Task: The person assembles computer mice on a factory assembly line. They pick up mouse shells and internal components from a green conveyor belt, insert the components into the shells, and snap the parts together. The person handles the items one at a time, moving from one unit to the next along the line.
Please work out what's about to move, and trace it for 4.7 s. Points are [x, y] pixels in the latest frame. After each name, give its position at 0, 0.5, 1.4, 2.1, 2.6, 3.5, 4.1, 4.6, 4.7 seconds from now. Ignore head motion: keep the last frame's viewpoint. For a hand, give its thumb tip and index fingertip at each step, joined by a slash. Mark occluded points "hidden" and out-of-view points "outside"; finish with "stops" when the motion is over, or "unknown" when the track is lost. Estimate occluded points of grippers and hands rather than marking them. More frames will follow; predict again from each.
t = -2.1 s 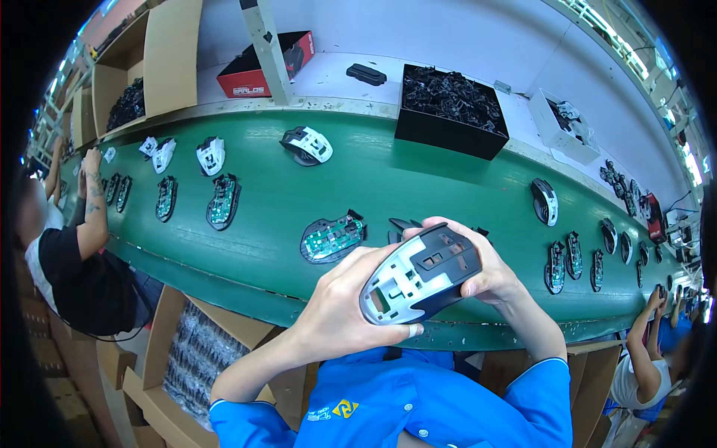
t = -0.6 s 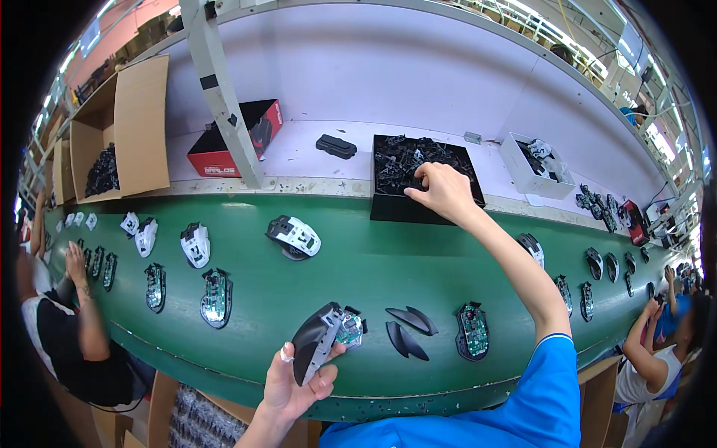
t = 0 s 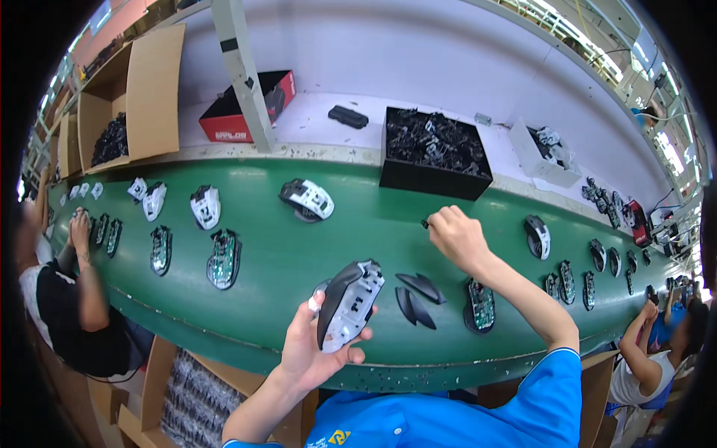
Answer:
white and black mouse shell: [348, 305] [337, 333] [389, 358] [399, 367] [404, 353] [399, 332] [386, 339] [378, 341] [378, 339]
small black button insert: [426, 224] [422, 250] [396, 354] [409, 359] [407, 340] [397, 326] [384, 327] [376, 332] [377, 329]
left hand: [310, 289]/[360, 289] [289, 314]/[357, 316] [378, 330]/[407, 348] [396, 363]/[410, 334] [396, 347]/[403, 322] [383, 331]/[386, 304] [366, 335]/[365, 307] stops
right hand: [433, 231]/[436, 226] [429, 250]/[418, 231] [437, 362]/[414, 353] [449, 374]/[419, 362] [423, 348]/[417, 293] [407, 339]/[402, 280] [391, 349]/[384, 292] stops

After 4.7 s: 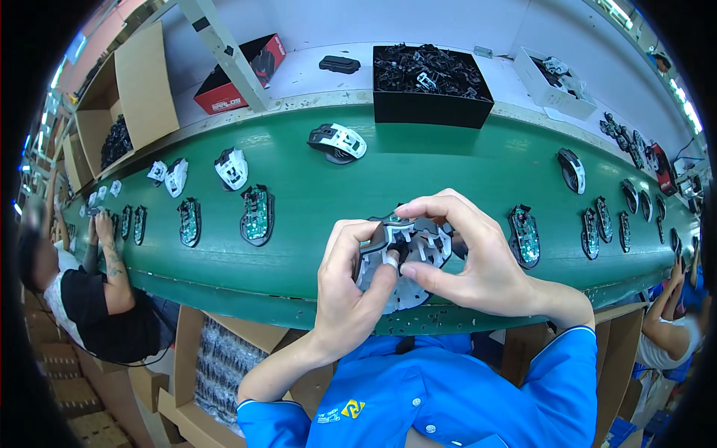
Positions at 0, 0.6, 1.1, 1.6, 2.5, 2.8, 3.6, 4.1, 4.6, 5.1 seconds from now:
white and black mouse shell: [402, 261] [402, 259] [391, 251] [384, 249] [362, 236] [349, 234] [364, 231] [357, 237] [350, 238] [413, 158]
small black button insert: [400, 251] [403, 245] [395, 237] [389, 234] [376, 226] [365, 226] [378, 221] [371, 227] [369, 232] hidden
left hand: [387, 260]/[385, 234] [390, 256]/[389, 224] [383, 244]/[382, 215] [378, 246]/[374, 214] [365, 230]/[358, 195] [356, 226]/[348, 198] [363, 261]/[342, 207] [355, 258]/[337, 215] [348, 257]/[330, 216] [278, 284]/[244, 217]
right hand: [415, 272]/[406, 215] [412, 260]/[406, 211] [406, 266]/[408, 190] [396, 256]/[396, 187] [379, 275]/[398, 180] [384, 258]/[386, 175] [383, 243]/[386, 169] [374, 251]/[386, 193] [368, 254]/[382, 198] [438, 168]/[438, 129]

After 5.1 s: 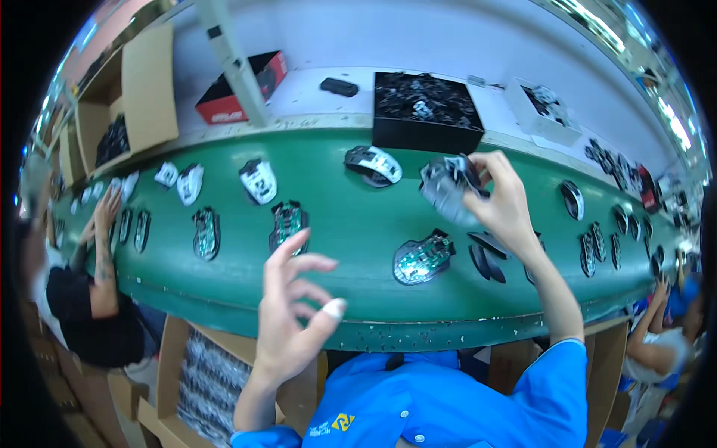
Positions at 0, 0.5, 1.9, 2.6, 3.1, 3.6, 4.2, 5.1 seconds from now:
white and black mouse shell: [453, 188] [482, 195] [490, 197] stops
white and black mouse shell: [373, 166] [373, 166] [331, 219] [332, 258] [327, 255] [339, 261] [348, 269] [352, 276]
curved black side panel: [488, 243] [488, 243] [426, 206] [384, 211] [371, 274] [356, 295] [363, 294] [370, 301]
left hand: [339, 304]/[296, 235] [356, 195]/[340, 155] [324, 234]/[341, 218] [336, 296]/[327, 251] [351, 326]/[295, 221] [358, 327]/[296, 220] [359, 324]/[317, 242] [363, 333]/[322, 251]
right hand: [468, 197]/[471, 162] [492, 224]/[492, 209] [443, 213]/[438, 193] [397, 220]/[394, 204] [408, 231]/[403, 215] [404, 267]/[402, 245] [398, 277]/[400, 244] [401, 285]/[408, 255]

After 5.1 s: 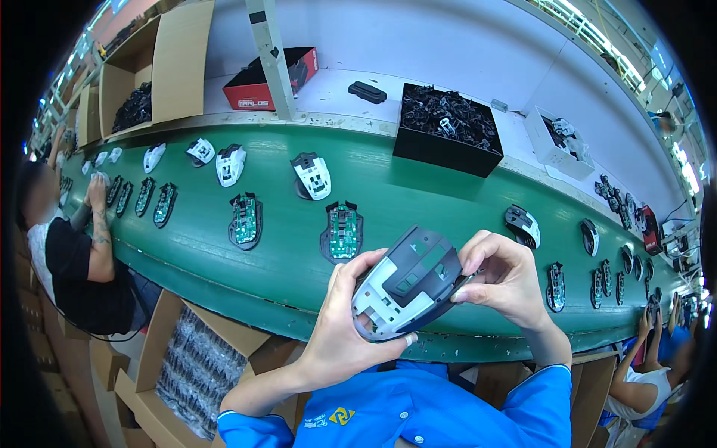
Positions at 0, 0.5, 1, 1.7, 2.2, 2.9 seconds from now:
white and black mouse shell: [408, 283] [425, 296] [406, 285] [392, 290] [305, 264] [290, 261]
curved black side panel: [439, 309] [451, 325] [429, 313] [414, 321] [299, 277] [278, 271]
left hand: [409, 339]/[379, 256] [421, 349]/[397, 261] [406, 338]/[382, 251] [391, 332]/[382, 260] [268, 270]/[318, 263] [251, 260]/[304, 256]
right hand: [454, 297]/[465, 270] [465, 341]/[422, 234] [450, 314]/[409, 230] [404, 337]/[394, 245] [480, 150]/[479, 137] [432, 135]/[441, 128]

